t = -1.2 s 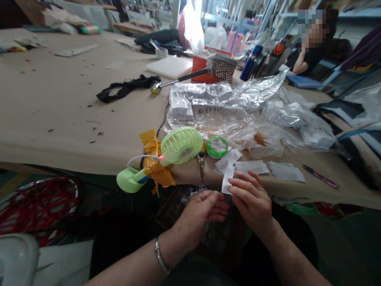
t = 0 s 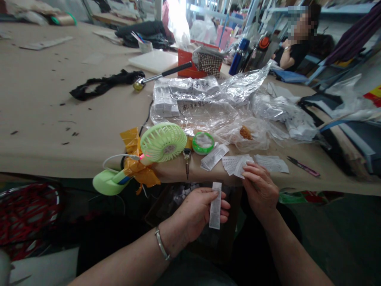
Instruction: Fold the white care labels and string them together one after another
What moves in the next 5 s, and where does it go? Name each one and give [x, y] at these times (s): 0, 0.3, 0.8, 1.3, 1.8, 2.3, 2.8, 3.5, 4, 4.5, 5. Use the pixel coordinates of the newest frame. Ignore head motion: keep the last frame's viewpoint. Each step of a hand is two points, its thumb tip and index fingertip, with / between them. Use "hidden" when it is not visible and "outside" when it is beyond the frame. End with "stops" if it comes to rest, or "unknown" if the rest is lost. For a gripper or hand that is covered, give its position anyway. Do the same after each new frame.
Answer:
white care labels: [215, 206] [215, 206] [215, 210] [215, 213] [210, 214] [207, 216] [206, 217] [203, 224] [202, 229] [194, 224] [189, 220]
left hand: [221, 192]/[226, 196] [221, 193]/[227, 196] [225, 195]/[227, 199] [221, 199]/[225, 204] [220, 201]/[222, 204] [216, 203]/[219, 207] [212, 200]/[218, 206] [213, 209]/[216, 221] [216, 216]/[215, 227] [206, 209]/[207, 218] [197, 204]/[201, 213]
right hand: [244, 178]/[241, 176] [224, 212]/[219, 213] [227, 216]/[219, 214] [269, 179]/[266, 173] [218, 224]/[210, 225] [212, 226]/[206, 229] [219, 226]/[216, 212] [212, 224]/[205, 194] [207, 222]/[203, 212] [203, 212]/[197, 198] [197, 199]/[198, 202]

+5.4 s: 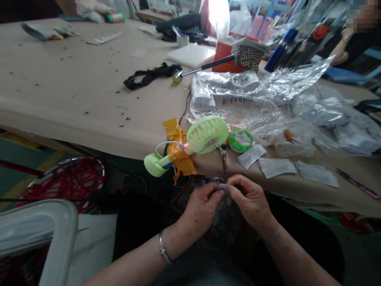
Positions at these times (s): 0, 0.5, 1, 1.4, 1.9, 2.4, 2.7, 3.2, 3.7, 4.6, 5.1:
white care labels: [223, 188] [225, 182] [225, 180] [225, 179] hidden hidden hidden hidden hidden hidden hidden
white care labels: hidden hidden hidden hidden [252, 157] [244, 191] [243, 198] [247, 203] [248, 205] [243, 207] [241, 210]
white care label: hidden hidden hidden hidden hidden hidden [278, 166] [275, 179] hidden hidden hidden
left hand: [225, 192]/[230, 196] [225, 180]/[229, 185] [222, 177]/[226, 183] [224, 178]/[227, 184] [218, 190]/[222, 190] [248, 182]/[253, 188] [252, 188]/[253, 191] [255, 191]/[261, 196] [265, 196]/[263, 199] [250, 194]/[252, 200] [255, 200]/[256, 205]
right hand: [228, 187]/[228, 192] [230, 180]/[229, 184] [229, 177]/[228, 180] [229, 180]/[228, 180] [248, 174]/[246, 165] [250, 206]/[244, 207] [273, 183]/[271, 171] [278, 191]/[272, 188] [252, 216]/[244, 218] [318, 189]/[312, 183] [247, 220]/[240, 221]

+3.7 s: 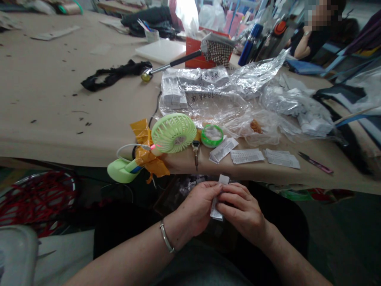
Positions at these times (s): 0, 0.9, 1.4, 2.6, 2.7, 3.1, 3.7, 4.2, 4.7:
white care labels: [219, 198] [217, 201] [213, 204] [213, 209] [213, 210] [210, 213] [208, 210] [205, 211] [202, 210]
left hand: [232, 187]/[232, 190] [223, 187]/[226, 193] [225, 192]/[226, 196] [218, 195]/[225, 200] [220, 197]/[226, 203] [222, 200]/[224, 208] [218, 197]/[219, 205] [217, 198]/[220, 203] [213, 195]/[213, 208]
right hand: [223, 208]/[216, 211] [283, 173]/[278, 168] [219, 212]/[211, 214] [222, 195]/[220, 187] [219, 193]/[220, 194] [215, 202]/[209, 189] [218, 199]/[214, 182] [213, 202]/[208, 186] [211, 192]/[210, 194]

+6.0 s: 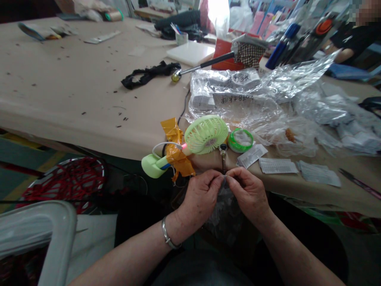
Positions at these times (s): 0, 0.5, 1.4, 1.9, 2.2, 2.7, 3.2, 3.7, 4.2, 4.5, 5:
white care labels: hidden hidden [253, 156] [252, 164] [245, 195] [242, 202] [249, 204] [249, 210] [244, 212] [244, 212] [239, 210]
left hand: [222, 178]/[226, 183] [222, 177]/[225, 185] [214, 195]/[218, 195] [233, 200]/[237, 205] [254, 182]/[256, 187] [252, 191]/[254, 192] [263, 195]/[263, 196] [264, 201]/[263, 201] [254, 201]/[256, 205] [255, 201]/[258, 206] [254, 203]/[253, 201]
right hand: [228, 178]/[226, 181] [228, 178]/[227, 181] [257, 164]/[256, 163] [255, 175]/[249, 175] [254, 208]/[245, 211] [274, 179]/[270, 173] [252, 215]/[246, 216] [253, 221]/[248, 221] [306, 190]/[309, 177] [323, 192]/[321, 185] [243, 222]/[235, 222]

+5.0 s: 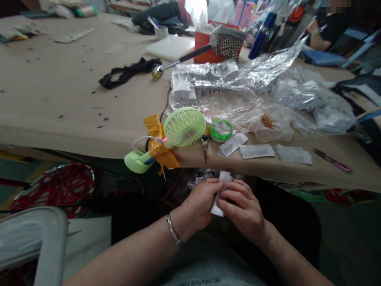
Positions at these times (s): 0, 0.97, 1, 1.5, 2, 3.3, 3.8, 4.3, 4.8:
white care labels: [220, 195] [222, 207] [222, 207] [216, 200] [212, 199] [206, 170] [206, 167] hidden hidden
white care labels: hidden hidden hidden hidden hidden hidden hidden [231, 144] [230, 161]
left hand: [232, 186]/[233, 185] [236, 197]/[235, 209] [236, 197]/[235, 209] [227, 189]/[228, 197] [220, 185]/[225, 193] [203, 167]/[208, 172] [202, 165]/[207, 171] [200, 175]/[204, 170] [221, 176]/[225, 181]
right hand: [225, 205]/[216, 206] [232, 203]/[221, 189] [232, 202]/[223, 192] [226, 192]/[222, 176] [224, 185]/[222, 179] [209, 168]/[209, 172] [208, 165]/[208, 168] [229, 163]/[228, 152] [234, 172]/[227, 171]

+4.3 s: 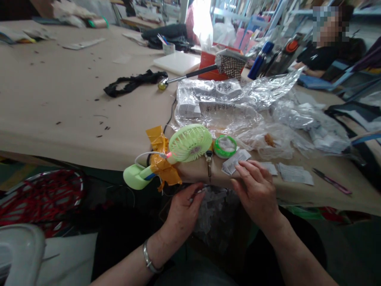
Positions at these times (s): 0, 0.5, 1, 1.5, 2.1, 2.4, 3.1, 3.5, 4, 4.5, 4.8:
white care labels: [236, 162] [236, 180] [229, 210] [234, 214] [232, 214] [229, 214] [232, 219] [224, 218] [223, 219] [226, 228] [226, 231]
white care label: hidden hidden [260, 169] [259, 183] hidden hidden hidden hidden hidden hidden hidden
white care label: hidden hidden hidden hidden hidden [301, 173] [258, 201] hidden hidden hidden hidden
left hand: [203, 193]/[207, 188] [227, 196]/[230, 202] [239, 195]/[242, 199] [241, 197]/[247, 201] [247, 202]/[246, 205] [238, 200]/[241, 203] [240, 203]/[245, 208] [234, 203]/[233, 206] [235, 204]/[235, 207] [237, 210]/[240, 221] [238, 216]/[239, 226]
right hand: [234, 181]/[233, 170] [239, 192]/[233, 191] [258, 185]/[256, 171] [261, 195]/[255, 193] [237, 225]/[230, 227] [276, 198]/[286, 180] [263, 212]/[259, 208] [228, 229]/[220, 231] [228, 230]/[221, 232] [237, 223]/[228, 199] [236, 223]/[227, 211]

